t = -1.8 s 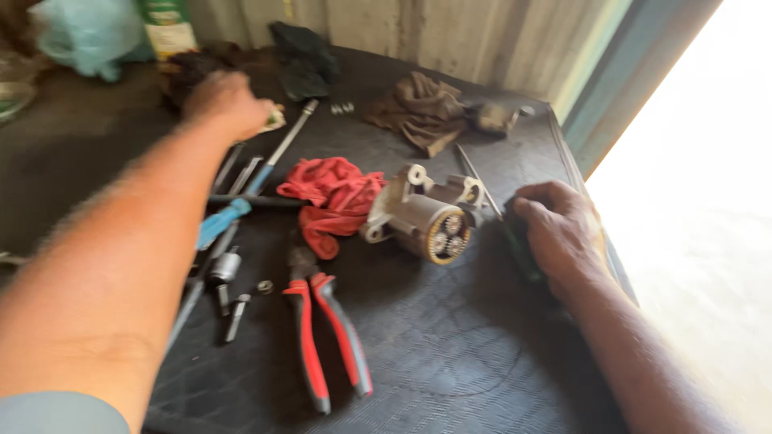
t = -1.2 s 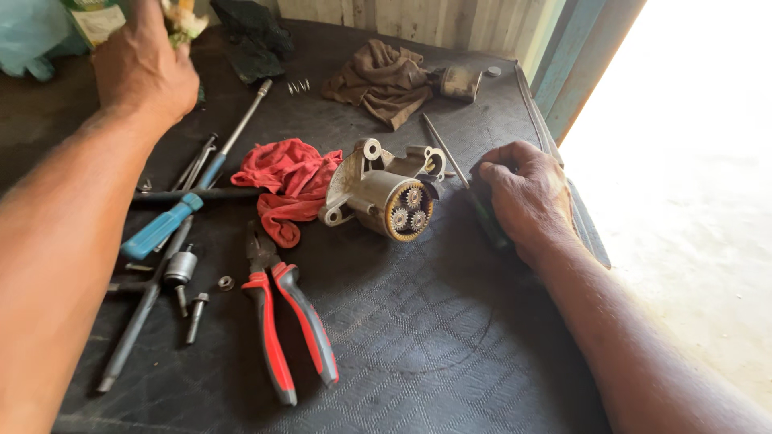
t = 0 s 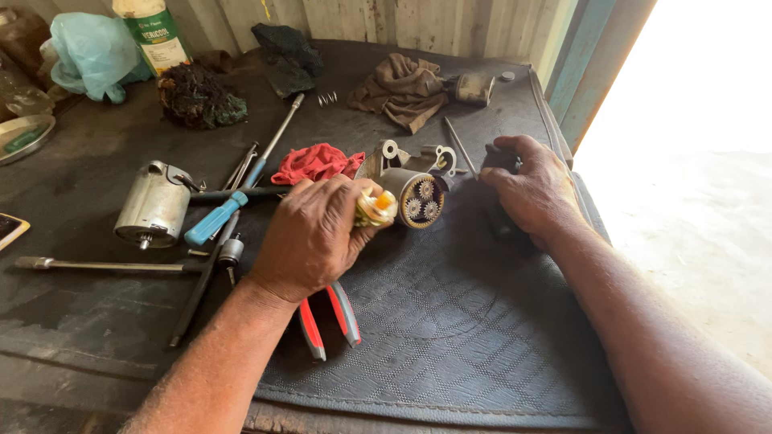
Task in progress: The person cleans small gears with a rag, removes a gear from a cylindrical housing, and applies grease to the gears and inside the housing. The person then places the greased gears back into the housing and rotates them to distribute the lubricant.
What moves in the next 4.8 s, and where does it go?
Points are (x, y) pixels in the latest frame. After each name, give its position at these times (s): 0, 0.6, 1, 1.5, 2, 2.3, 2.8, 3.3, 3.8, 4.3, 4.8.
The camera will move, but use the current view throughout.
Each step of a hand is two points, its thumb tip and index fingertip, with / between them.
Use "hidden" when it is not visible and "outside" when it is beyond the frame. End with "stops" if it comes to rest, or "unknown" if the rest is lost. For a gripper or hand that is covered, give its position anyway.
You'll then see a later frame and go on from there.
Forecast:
green grease pouch with orange nozzle: (375, 209) (370, 201) (376, 197) (383, 195) (381, 193) (387, 195) (393, 209) (381, 204) (382, 197) (389, 210) (363, 181)
dark grey rag: (501, 160) (510, 164) (521, 167) stops
small metal gear: (413, 209) (413, 209) (413, 209) (417, 210) (427, 214) (414, 252) stops
left hand: (384, 220)/(369, 185) (378, 208)/(357, 184) (388, 206)/(363, 182) (396, 207)/(370, 182) (394, 206)/(369, 178) (399, 210)/(373, 183) (389, 221)/(379, 193) (393, 214)/(372, 195) (386, 211)/(372, 199) (388, 220)/(381, 207) (368, 191)/(355, 182)
right hand: (488, 174)/(501, 143) (450, 190)/(447, 178) (431, 219)/(421, 193) (438, 212)/(424, 191) (451, 216)/(438, 195) (458, 212)/(453, 201) (433, 208)/(426, 184) (434, 212)/(423, 185) (451, 201)/(439, 176) (437, 216)/(417, 188) (465, 184)/(463, 175)

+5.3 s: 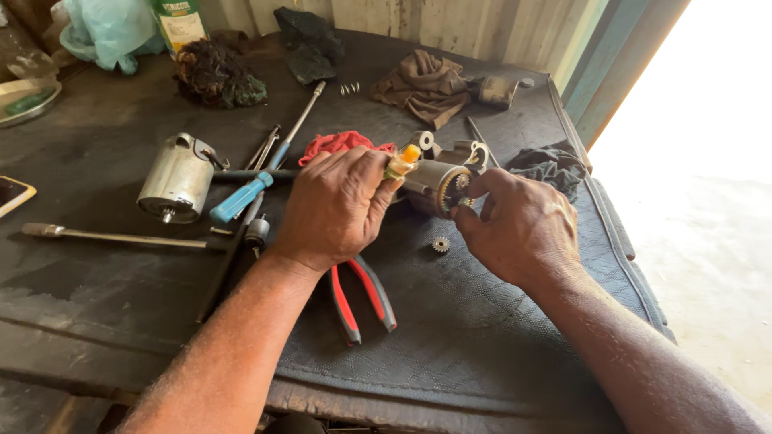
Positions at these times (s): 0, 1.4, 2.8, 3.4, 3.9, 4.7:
green grease pouch with orange nozzle: (398, 168) (409, 169) (422, 192) (421, 209) (422, 207) (376, 164)
small metal gear: (464, 203) (460, 242) stops
left hand: (401, 176)/(386, 166) (413, 181)/(396, 168) (425, 202)/(416, 188) (413, 216)/(416, 200) (411, 214)/(416, 201) (363, 148)/(390, 126)
right hand: (459, 212)/(473, 195) (463, 186)/(479, 190) (472, 237)/(470, 211) (454, 236)/(444, 197) (455, 243)/(442, 200) (366, 238)/(385, 234)

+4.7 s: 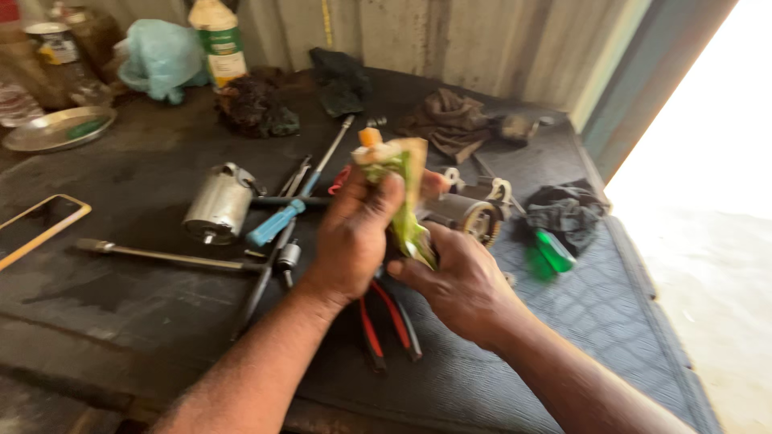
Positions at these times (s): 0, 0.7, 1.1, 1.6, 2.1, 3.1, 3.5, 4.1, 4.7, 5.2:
green grease pouch with orange nozzle: (402, 193) (411, 198) (370, 178) (414, 214) (407, 214) (409, 212) (410, 212) (408, 209) (417, 216) (417, 218)
left hand: (391, 178)/(416, 158) (438, 225)/(448, 192) (392, 189)/(393, 161) (427, 227)/(399, 204) (405, 214)/(400, 197) (415, 216)/(400, 207) (404, 218)/(393, 218) (400, 212)/(392, 212) (414, 221)/(396, 224) (416, 224)/(395, 230)
right hand: (389, 263)/(406, 260) (411, 257)/(424, 271) (415, 263)/(426, 219) (501, 192)/(531, 147) (483, 199)/(499, 162) (453, 233)/(450, 194) (454, 233)/(451, 194) (449, 237)/(446, 195) stops

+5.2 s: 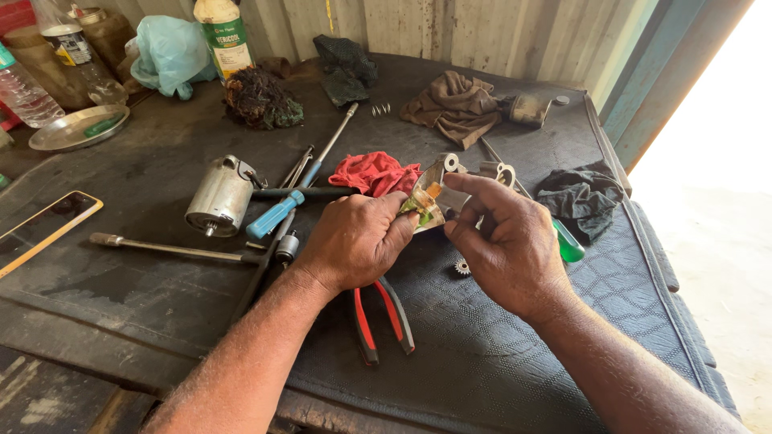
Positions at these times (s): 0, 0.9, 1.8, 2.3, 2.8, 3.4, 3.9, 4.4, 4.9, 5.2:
green grease pouch with orange nozzle: (421, 209) (421, 213) (398, 203) (400, 205) (389, 198) (391, 199) (378, 171) (369, 158) (382, 158) (388, 157)
left hand: (418, 214)/(399, 220) (411, 214)/(404, 218) (384, 177)/(403, 177) (395, 184)/(397, 183) (386, 177)/(386, 177) (390, 181)/(387, 180) (379, 160)/(373, 163) (369, 144)/(363, 149) (385, 148)/(379, 155) (390, 148)/(384, 155)
right hand: (452, 228)/(451, 181) (449, 228)/(445, 189) (431, 252)/(424, 184) (432, 243)/(417, 183) (444, 229)/(418, 189) (451, 228)/(414, 192) (494, 203)/(464, 167) (528, 264)/(517, 217) (524, 272)/(506, 217) (529, 272)/(513, 220)

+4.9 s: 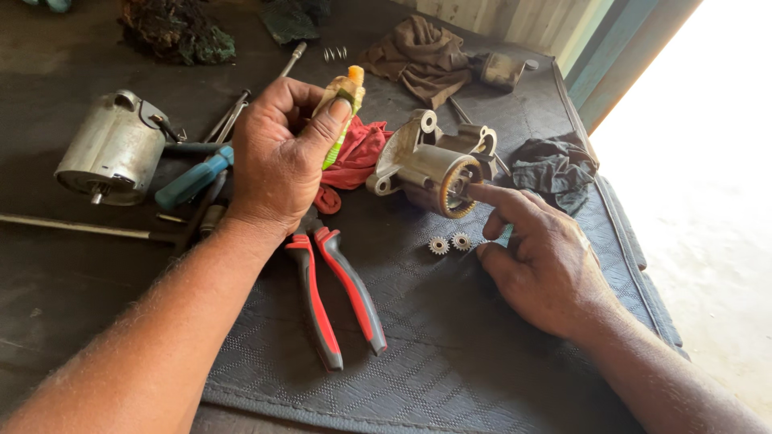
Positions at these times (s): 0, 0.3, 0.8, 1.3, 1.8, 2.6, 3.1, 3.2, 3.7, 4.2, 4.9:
green grease pouch with orange nozzle: (339, 117) (346, 116) (350, 116) (351, 117) (352, 117) (354, 116) (356, 114) (355, 114) (355, 113) (364, 147) (364, 166)
left hand: (343, 104)/(335, 112) (350, 105)/(341, 113) (353, 106)/(344, 117) (354, 106)/(346, 116) (357, 109)/(348, 118) (359, 109)/(350, 119) (362, 109)/(351, 119) (362, 109)/(351, 117) (360, 107)/(349, 116) (360, 122)/(373, 124) (365, 150)/(388, 140)
right hand: (491, 252)/(475, 192) (495, 251)/(481, 196) (481, 251)/(468, 188) (486, 253)/(467, 194) (487, 254)/(466, 192) (487, 259)/(487, 165) (468, 264)/(482, 158) (473, 260)/(484, 166) (495, 247)/(481, 172) (489, 240)/(484, 188) (423, 198)/(439, 142)

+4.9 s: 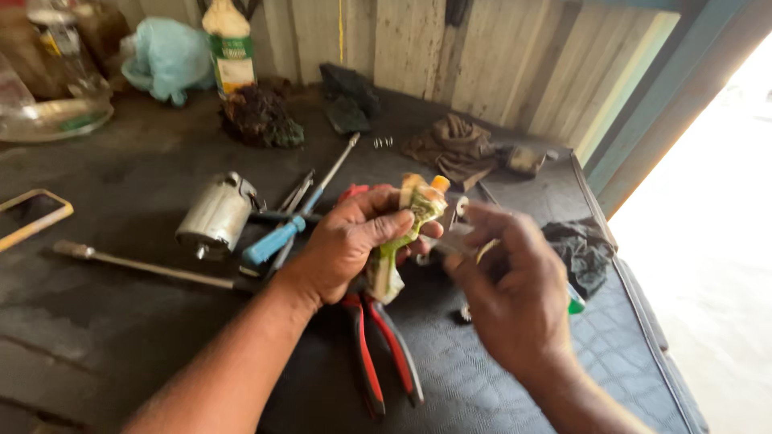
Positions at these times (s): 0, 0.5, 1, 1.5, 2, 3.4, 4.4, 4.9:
green grease pouch with orange nozzle: (404, 231) (420, 241) (420, 249) (445, 255) (438, 269) (441, 281) (434, 259) (431, 265)
left hand: (407, 218)/(426, 210) (416, 223)/(426, 216) (418, 222)/(414, 226) (436, 252)/(446, 234) (430, 237)/(446, 239) (439, 252)/(456, 247) (415, 226)/(428, 230) (420, 224)/(422, 208)
right hand: (455, 262)/(470, 215) (428, 266)/(451, 206) (432, 261)/(430, 229) (452, 246)/(451, 252) (444, 253)/(442, 250) (447, 248)/(442, 245) (462, 251)/(451, 238) (480, 246)/(447, 236)

